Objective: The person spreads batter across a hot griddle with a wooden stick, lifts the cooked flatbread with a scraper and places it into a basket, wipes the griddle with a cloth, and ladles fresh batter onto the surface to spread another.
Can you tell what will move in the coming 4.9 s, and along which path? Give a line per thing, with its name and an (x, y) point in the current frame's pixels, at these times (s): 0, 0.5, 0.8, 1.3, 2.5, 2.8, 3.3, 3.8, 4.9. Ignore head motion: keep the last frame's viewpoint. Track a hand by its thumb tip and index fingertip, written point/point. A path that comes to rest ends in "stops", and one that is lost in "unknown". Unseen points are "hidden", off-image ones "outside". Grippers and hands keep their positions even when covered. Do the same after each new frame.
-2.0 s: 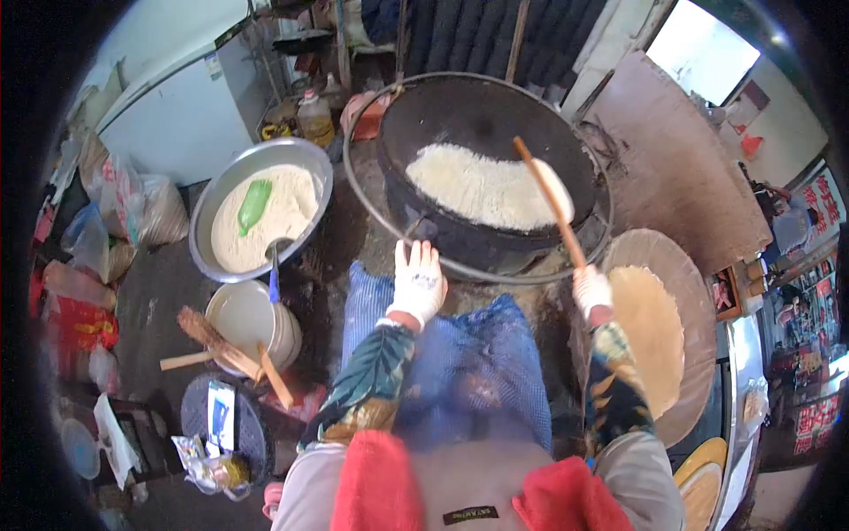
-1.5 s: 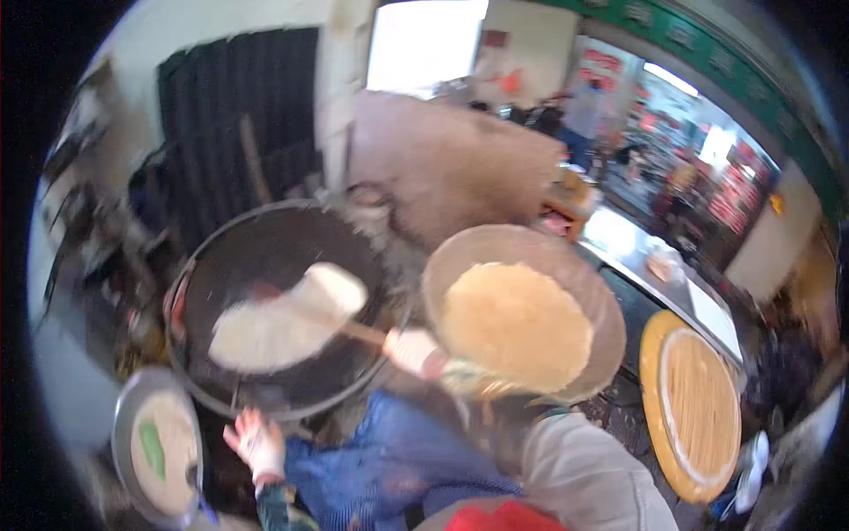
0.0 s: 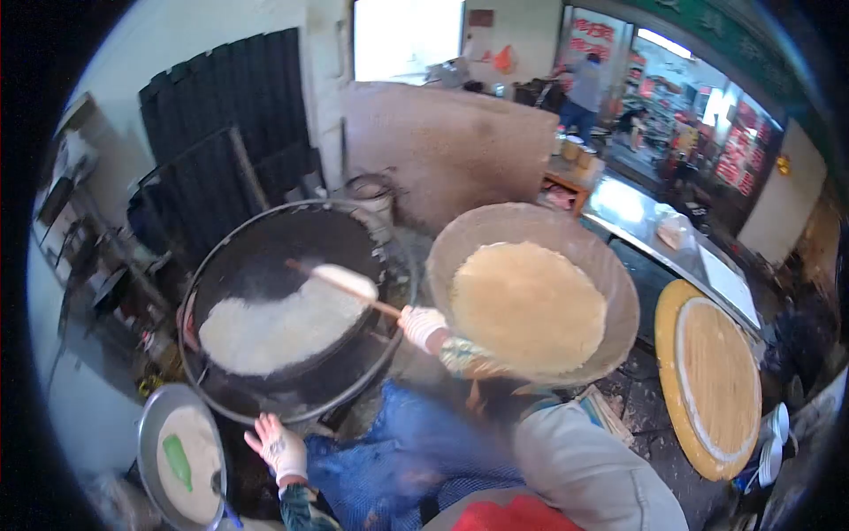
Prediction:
long wooden spreading stick: (345, 288) (321, 302) (328, 298) (343, 286) (333, 284) (333, 285) (338, 293) (328, 296) (335, 288)
round rotating griddle with metal ring: (289, 303) (272, 323) (271, 323) (270, 320) (257, 347) (262, 336) (260, 344) (256, 344) (268, 317)
left hand: (290, 433)/(271, 416) (325, 425)/(299, 408) (308, 427)/(284, 413) (277, 429)/(259, 417) (297, 426)/(289, 416) (295, 431)/(270, 417) (321, 419)/(316, 412) (305, 425)/(292, 414) (335, 420)/(308, 404)
right hand: (397, 324)/(406, 322) (389, 330)/(400, 325) (395, 327)/(407, 322) (400, 317)/(412, 312) (393, 316)/(402, 312) (390, 317)/(403, 312) (402, 319)/(411, 317) (399, 309)/(410, 301) (395, 320)/(407, 315)

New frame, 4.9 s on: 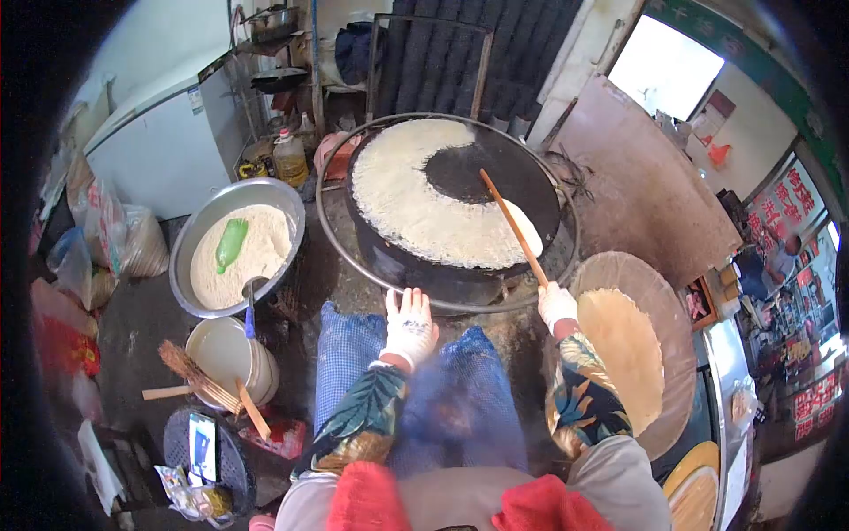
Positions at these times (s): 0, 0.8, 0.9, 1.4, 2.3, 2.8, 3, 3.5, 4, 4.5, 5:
long wooden spreading stick: (513, 227) (483, 240) (513, 230) (491, 236) (462, 250) (509, 224) (516, 226) (490, 232) (520, 220) (512, 219) (491, 222)
round rotating griddle with metal ring: (451, 202) (449, 201) (447, 202) (437, 207) (429, 216) (444, 196) (453, 189) (465, 187) (470, 197) (464, 189) (440, 194)
lump of pale dough: (523, 230) (513, 230) (521, 230) (508, 230) (505, 230) (519, 226) (523, 228) (516, 227) (527, 225) (522, 224) (514, 225)
left hand: (432, 324)/(421, 294) (385, 298)/(375, 274) (378, 295)/(367, 270) (428, 321)/(423, 293) (366, 285)/(365, 268) (417, 321)/(410, 290) (407, 319)/(400, 286) (380, 301)/(370, 274) (356, 280)/(346, 258) (399, 305)/(390, 276) (375, 288)/(366, 262)
right hand: (539, 289)/(548, 294) (534, 297)/(545, 301) (540, 292)/(549, 297) (535, 297)/(545, 303) (521, 311)/(533, 312) (537, 290)/(547, 294) (542, 288)/(551, 294) (538, 293)/(547, 297) (540, 287)/(543, 292) (537, 281)/(543, 287) (535, 288)/(545, 291)

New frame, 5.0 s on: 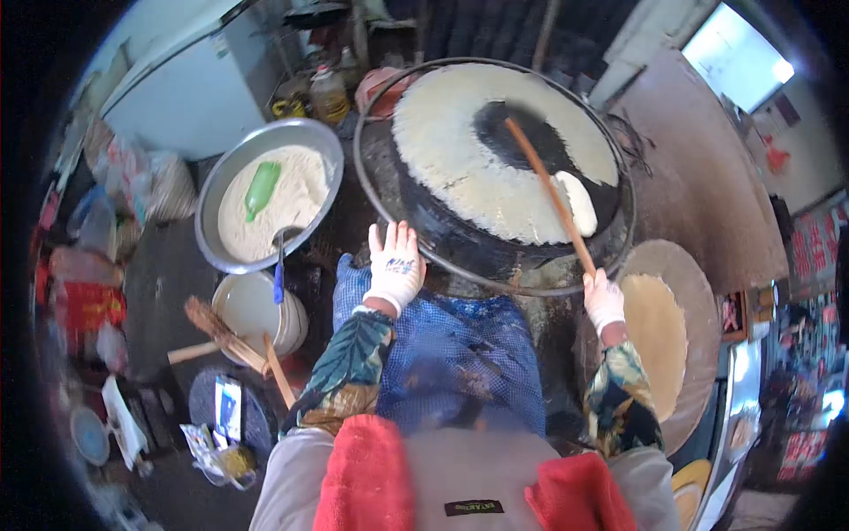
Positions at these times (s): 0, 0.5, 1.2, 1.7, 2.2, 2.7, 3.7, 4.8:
long wooden spreading stick: (552, 195) (579, 201) (566, 200) (571, 209) (547, 281) (524, 210) (532, 200) (564, 188)
round rotating griddle with metal ring: (501, 162) (494, 171) (522, 168) (527, 169) (534, 168) (517, 160) (487, 171) (462, 172)
lump of pale dough: (576, 203) (586, 205) (581, 205) (579, 210) (548, 209) (543, 186) (533, 166) (542, 152)
left hand: (418, 259)/(410, 230) (390, 233)/(382, 206) (459, 294)/(458, 264) (414, 258)/(411, 232) (457, 289)/(459, 260) (448, 280)/(443, 253) (420, 235)/(414, 218) (409, 257)/(406, 234)
right hand: (586, 277)/(595, 281) (596, 275)/(604, 278) (589, 277)/(595, 284) (588, 281)/(594, 287) (584, 363)/(592, 362) (580, 289)/(589, 287) (578, 276)/(589, 277) (592, 262)/(604, 260)

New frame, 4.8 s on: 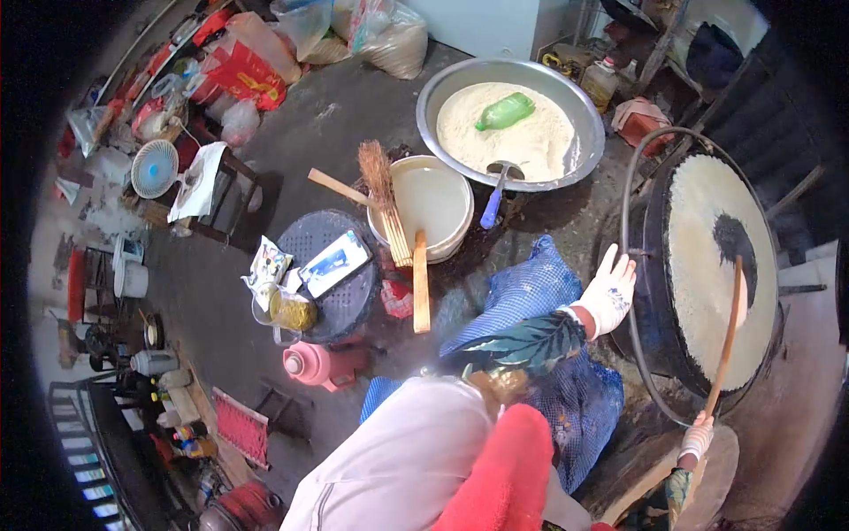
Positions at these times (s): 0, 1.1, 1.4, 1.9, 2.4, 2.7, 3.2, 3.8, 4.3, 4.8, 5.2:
long wooden spreading stick: (730, 339) (728, 342) (729, 341) (726, 332) (735, 352) (736, 363) (735, 368) (737, 377) (733, 374) (734, 367) (726, 343)
round rotating griddle with metal ring: (710, 272) (710, 275) (725, 284) (731, 289) (741, 307) (728, 310) (746, 327) (728, 313) (742, 324) (736, 307) (736, 306)
lump of pale dough: (739, 297) (742, 297) (745, 300) (750, 305) (756, 317) (759, 331) (756, 332) (759, 344) (755, 339) (752, 335) (747, 331)
left hand: (622, 293)/(631, 273) (629, 326)/(635, 319) (623, 298)/(632, 275) (639, 293)/(651, 272) (625, 343)/(644, 323) (614, 285)/(623, 264) (646, 365)/(659, 352) (617, 290)/(636, 272) (627, 357)/(645, 333) (617, 299)/(630, 271) (623, 288)/(636, 265)
right hand: (700, 410)/(705, 416) (702, 408)/(701, 413) (702, 406)/(702, 414) (703, 410)/(704, 416) (707, 413)/(703, 421) (705, 414)/(704, 419) (702, 427)/(700, 431) (707, 428)/(701, 434) (704, 423)/(699, 428) (706, 419)/(703, 425) (703, 416)/(700, 422)

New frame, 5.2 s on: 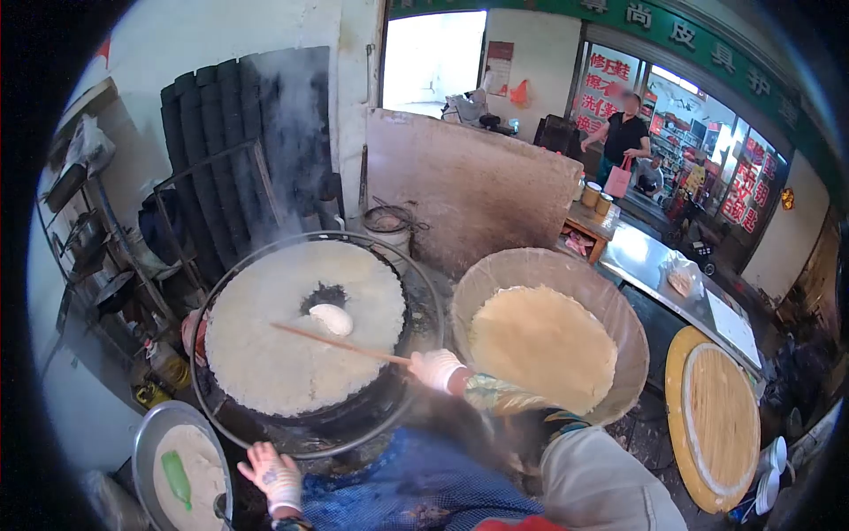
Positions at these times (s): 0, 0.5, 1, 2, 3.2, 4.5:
long wooden spreading stick: (342, 345) (342, 336) (367, 331) (353, 332) (324, 349) (312, 357)
metal ladle with blue handle: (223, 511) (223, 511) (223, 511) (223, 511) (223, 511) (207, 373)
lump of pale dough: (332, 319) (327, 320) (333, 312) (317, 316) (290, 315) (272, 307)
left hand: (289, 462)/(270, 447) (323, 469)/(301, 452) (273, 461)/(251, 445) (272, 459)/(267, 456) (378, 485)/(361, 468) (243, 431)/(221, 413)
right hand: (413, 361)/(423, 359) (412, 359)/(423, 355) (425, 362)/(435, 359) (421, 350)/(433, 348) (367, 404)/(361, 397) (346, 412)/(339, 403)

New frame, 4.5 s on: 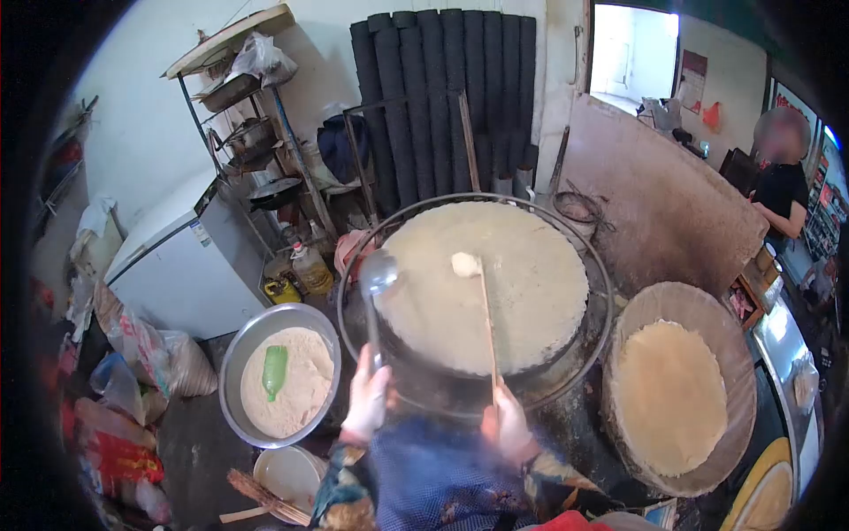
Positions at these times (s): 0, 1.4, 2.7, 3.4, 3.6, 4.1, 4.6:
long wooden spreading stick: (488, 325) (466, 358) (555, 307) (515, 315) (442, 347) (486, 323) (512, 306)
metal ladle with blue handle: (375, 305) (295, 401) (308, 410) stops
lump of pale dough: (466, 264) (288, 377) hidden hidden hidden hidden hidden
left hand: (389, 371)/(370, 345) (293, 426)/(299, 431) (337, 410)/(329, 387) (485, 430)/(489, 410) (464, 434)/(466, 413) (411, 407)/(409, 397) (476, 425)/(472, 415)
right hand: (498, 389)/(493, 377) (537, 415)/(532, 418) (549, 375)/(552, 360) (529, 385)/(532, 367) (478, 411)/(476, 390) (514, 393)/(513, 379) (560, 360)/(554, 342)

